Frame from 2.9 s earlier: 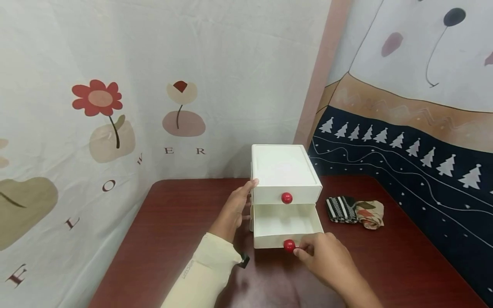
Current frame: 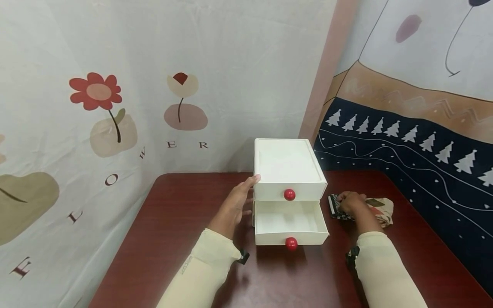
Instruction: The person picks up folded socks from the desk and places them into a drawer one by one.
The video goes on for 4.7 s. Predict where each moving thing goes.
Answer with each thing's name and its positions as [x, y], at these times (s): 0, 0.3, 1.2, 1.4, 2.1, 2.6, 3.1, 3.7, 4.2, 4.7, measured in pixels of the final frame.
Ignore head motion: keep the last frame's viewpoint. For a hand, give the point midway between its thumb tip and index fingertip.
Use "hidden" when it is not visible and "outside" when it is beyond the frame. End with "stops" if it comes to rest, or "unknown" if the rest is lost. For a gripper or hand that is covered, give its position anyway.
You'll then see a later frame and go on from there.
black and white striped socks: [337, 206] [338, 206] [340, 207] [341, 207] [343, 210] [321, 216] [302, 218] [292, 218] [285, 218] [284, 217]

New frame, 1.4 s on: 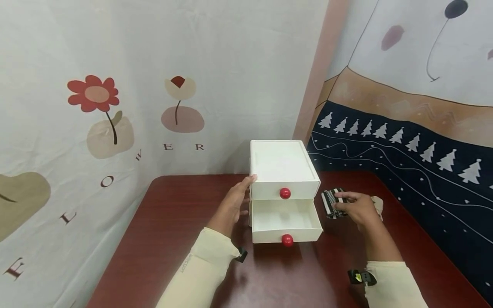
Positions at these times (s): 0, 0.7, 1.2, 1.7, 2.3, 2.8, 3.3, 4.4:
black and white striped socks: [334, 204] [336, 205] [316, 211] [298, 213] [289, 214] [282, 214] [281, 213] [283, 209]
right hand: [329, 201] [329, 203] [312, 208] [294, 211] [282, 212] [277, 214] [276, 216] [283, 235]

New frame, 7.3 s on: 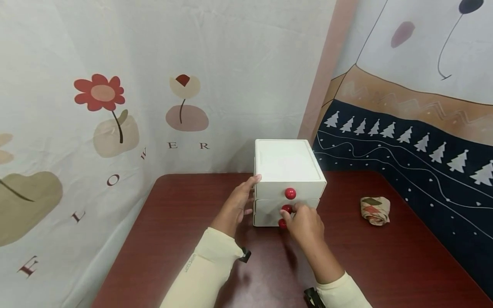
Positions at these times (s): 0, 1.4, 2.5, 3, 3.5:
white drawer with red knob: [280, 221] [282, 220] [283, 228] [285, 236] [285, 242]
right hand: [279, 216] [277, 225] [279, 238] [280, 247] [281, 252]

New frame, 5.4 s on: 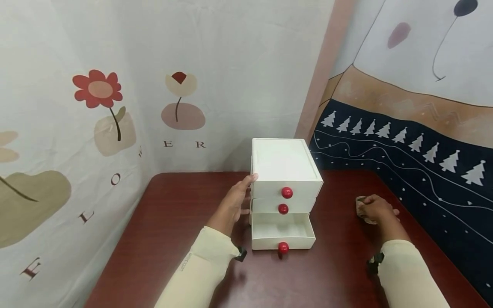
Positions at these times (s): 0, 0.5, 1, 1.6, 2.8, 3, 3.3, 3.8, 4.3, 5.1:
beige argyle socks: [366, 209] [365, 209] [364, 210] [357, 214] [318, 227] [310, 226] [298, 226] [287, 228] [280, 227] [280, 225]

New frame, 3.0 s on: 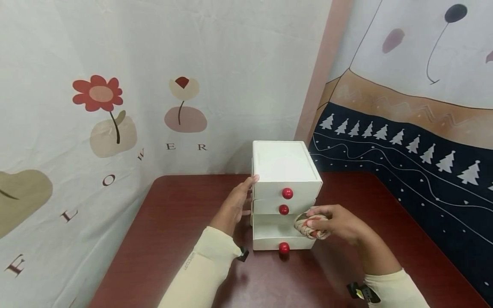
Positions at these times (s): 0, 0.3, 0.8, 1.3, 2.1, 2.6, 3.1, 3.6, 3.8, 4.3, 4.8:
white drawer with red knob: [283, 241] [283, 241] [283, 241] [283, 241] [283, 241] [283, 241] [282, 241] [281, 240] [281, 237] [280, 229] [279, 222]
beige argyle socks: [310, 225] [299, 226] [288, 228] [281, 227] [281, 225] [281, 223] [281, 223] [281, 223] [281, 223] [281, 223] hidden
right hand: [301, 222] [291, 219] [282, 223] [275, 226] [276, 230] [272, 242] [276, 254] [278, 253] [278, 250] [277, 241] [276, 233]

